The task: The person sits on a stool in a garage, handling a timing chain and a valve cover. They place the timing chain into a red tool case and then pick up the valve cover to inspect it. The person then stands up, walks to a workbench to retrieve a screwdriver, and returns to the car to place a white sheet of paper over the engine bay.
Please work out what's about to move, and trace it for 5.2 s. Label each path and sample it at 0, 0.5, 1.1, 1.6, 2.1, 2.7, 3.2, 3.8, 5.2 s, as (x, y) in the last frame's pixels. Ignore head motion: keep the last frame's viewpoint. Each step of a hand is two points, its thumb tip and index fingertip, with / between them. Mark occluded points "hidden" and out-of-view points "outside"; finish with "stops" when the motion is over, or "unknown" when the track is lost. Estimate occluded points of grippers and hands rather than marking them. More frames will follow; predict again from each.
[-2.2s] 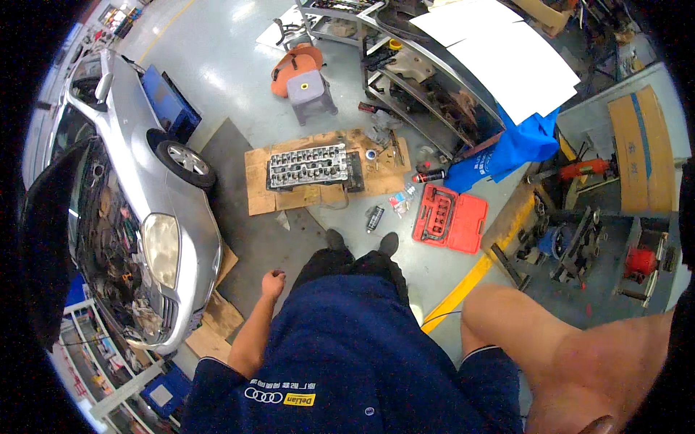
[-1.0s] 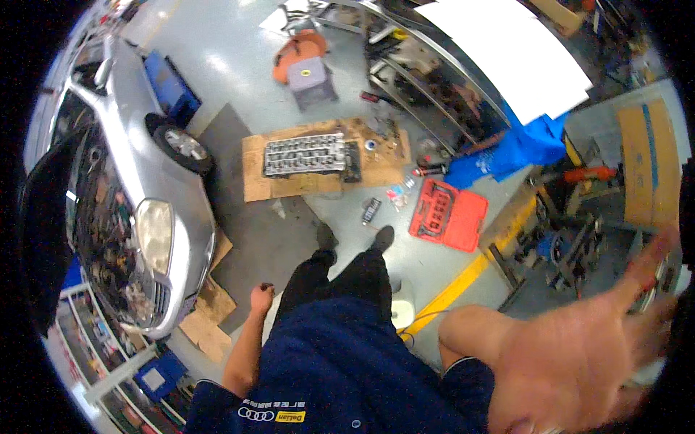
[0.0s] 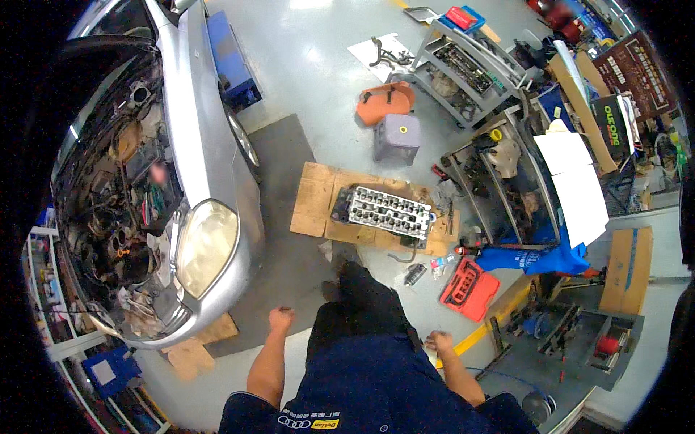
orange seat cushion: (384, 102) (384, 102) (384, 102) (384, 102) (386, 100) (408, 102) (420, 131) stops
black metal rod: hidden hidden hidden (351, 172) (334, 185) (336, 153) (373, 144) (382, 139) (407, 9)
left hand: (291, 310)/(289, 310) (260, 226)/(258, 226) (305, 68)/(307, 69) (338, 59)/(340, 61) (368, 94)/(367, 97) (395, 92)/(396, 90) (387, 135)/(397, 134) (376, 141)/(390, 143) outside/(429, 3)
right hand: (430, 335)/(430, 334) (385, 222)/(383, 225) (359, 197)/(356, 196) (320, 173)/(319, 170) (329, 198)/(328, 198) (321, 157)/(321, 157) (355, 137)/(358, 143) (367, 130)/(374, 136) (382, 5)/(395, 10)

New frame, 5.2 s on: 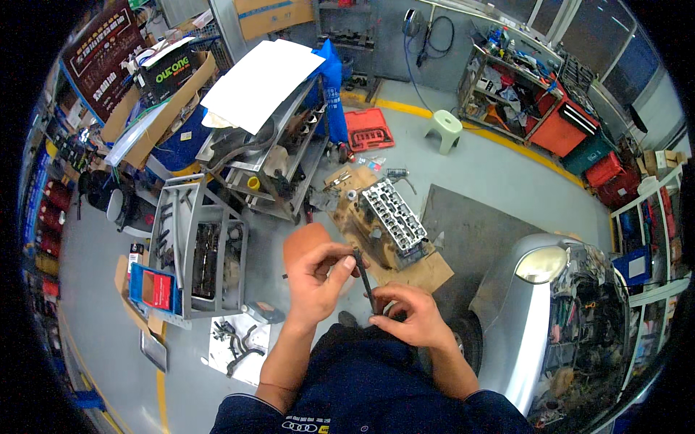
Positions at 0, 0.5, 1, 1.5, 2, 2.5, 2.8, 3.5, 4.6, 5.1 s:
black metal rod: (366, 282) (356, 288) (360, 288) (367, 285) (367, 284) (385, 293) (402, 290) (498, 261) (522, 149) (478, 76)
left hand: (351, 259)/(353, 255) (334, 265)/(338, 256) (338, 265)/(340, 258) (317, 267)/(320, 267) (317, 274)/(321, 271) (367, 304)/(366, 301) (393, 301)/(391, 299) (489, 263)/(480, 265) (491, 146)/(484, 153) (431, 181)/(430, 185)
right hand: (375, 321)/(375, 296) (368, 322)/(371, 302) (373, 324)/(376, 305) (398, 303)/(403, 290) (403, 296)/(409, 284) (408, 285)/(408, 277) (421, 279)/(422, 275) (514, 253)/(510, 259) (527, 161)/(528, 165) (480, 82)/(480, 86)

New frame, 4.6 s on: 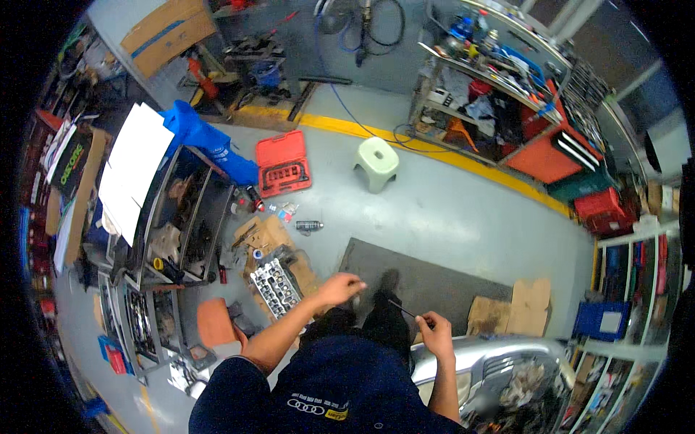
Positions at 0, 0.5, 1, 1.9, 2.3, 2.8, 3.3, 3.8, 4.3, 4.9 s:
black metal rod: (407, 311) (387, 137) (327, 109) (318, 168) (316, 174) (315, 172) (304, 181) (295, 186) (294, 186) (313, 189)
left hand: (364, 286)/(356, 288) (297, 296)/(297, 299) (309, 232)/(313, 236) (303, 159)/(298, 164) (319, 152)/(313, 157) (320, 151)/(312, 157) (317, 146)/(309, 152) stops
right hand: (420, 317)/(422, 320) (385, 142)/(388, 147) (330, 102)/(329, 104) (318, 164)/(316, 166) (313, 167)/(313, 167) (316, 168)/(318, 171) (309, 173)/(308, 172) (299, 181)/(297, 178) (298, 181)/(298, 179) (308, 181)/(306, 182)

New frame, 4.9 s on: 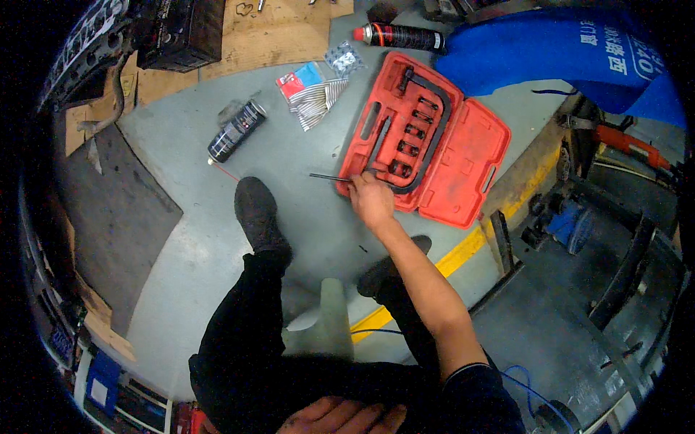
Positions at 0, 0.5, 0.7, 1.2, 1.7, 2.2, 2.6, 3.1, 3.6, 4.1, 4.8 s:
black metal rod: (336, 179) (332, 177) (333, 177) (358, 180) (378, 187) (380, 187) (379, 188) (381, 188) (385, 188) (383, 189) (397, 250)
left hand: outside/(399, 411) outside/(403, 411) outside/(405, 411) outside/(401, 414) outside/(404, 413) outside/(408, 413) outside/(410, 412) outside/(408, 413) outside/(410, 412) outside/(405, 419) (348, 432)/(336, 415)
right hand: (354, 188)/(357, 180) (341, 176)/(348, 176) (344, 174)/(350, 176) (376, 182)/(379, 193) (408, 188)/(404, 191) (408, 186)/(403, 189) (404, 193)/(398, 196) (424, 210)/(417, 212) (402, 197)/(408, 192) (395, 196)/(398, 190) (407, 272)/(409, 253)

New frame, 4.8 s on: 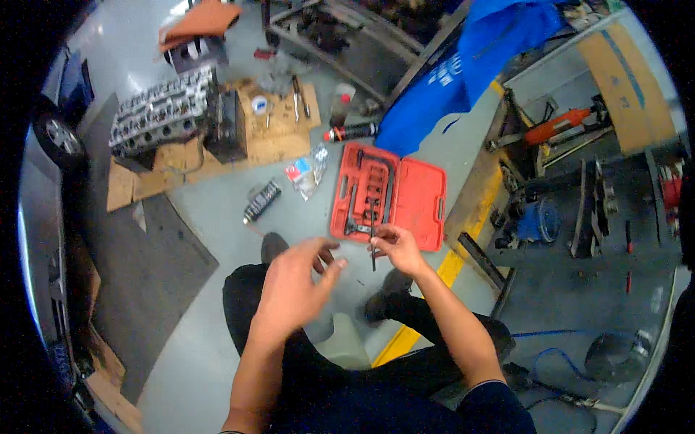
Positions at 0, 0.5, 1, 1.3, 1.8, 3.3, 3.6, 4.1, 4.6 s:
black metal rod: (374, 247) (420, 248) (404, 253) (404, 262) (405, 260) (406, 252) stops
left hand: (340, 268)/(330, 249) (465, 244)/(474, 224) (447, 230)/(450, 206) (451, 241)/(452, 214) (441, 237)/(445, 210) (443, 219)/(434, 205) stops
right hand: (376, 240)/(375, 232) (435, 287)/(428, 263) (425, 281)/(411, 262) (427, 292)/(412, 274) (427, 290)/(422, 272) (431, 274)/(431, 255) (430, 275)/(433, 256) stops

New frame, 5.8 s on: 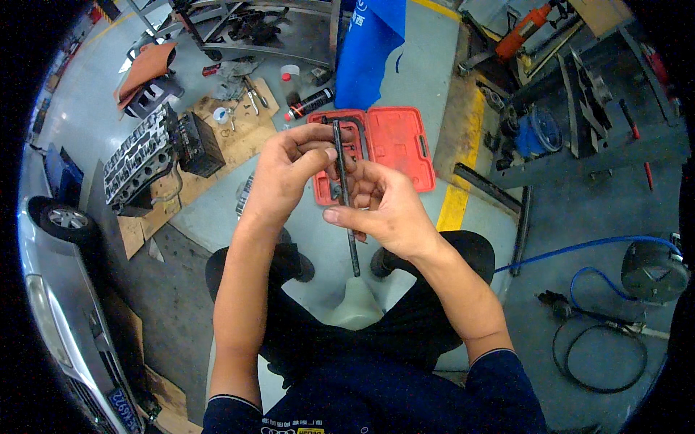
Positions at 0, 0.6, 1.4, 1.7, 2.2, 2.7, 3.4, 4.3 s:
black metal rod: (346, 199) (362, 205) (347, 193) (350, 197) (355, 190) (345, 190) stops
red plastic tool case: (374, 151) (374, 151) (374, 151) (374, 151) (374, 151) (374, 151) (375, 165) (339, 150)
left hand: (333, 153)/(344, 139) (300, 111)/(302, 107) (256, 67)/(263, 72) (251, 65)/(262, 70) (254, 69)/(265, 73) (280, 70)/(285, 75) (257, 96)/(256, 100) (214, 70)/(221, 72)
right hand: (329, 215)/(337, 185) (354, 187)/(359, 178) (356, 201)/(356, 200) (356, 204)/(357, 205) (363, 193)/(362, 190) (362, 196)/(361, 186) (437, 179)/(448, 181) (361, 177)/(370, 164)

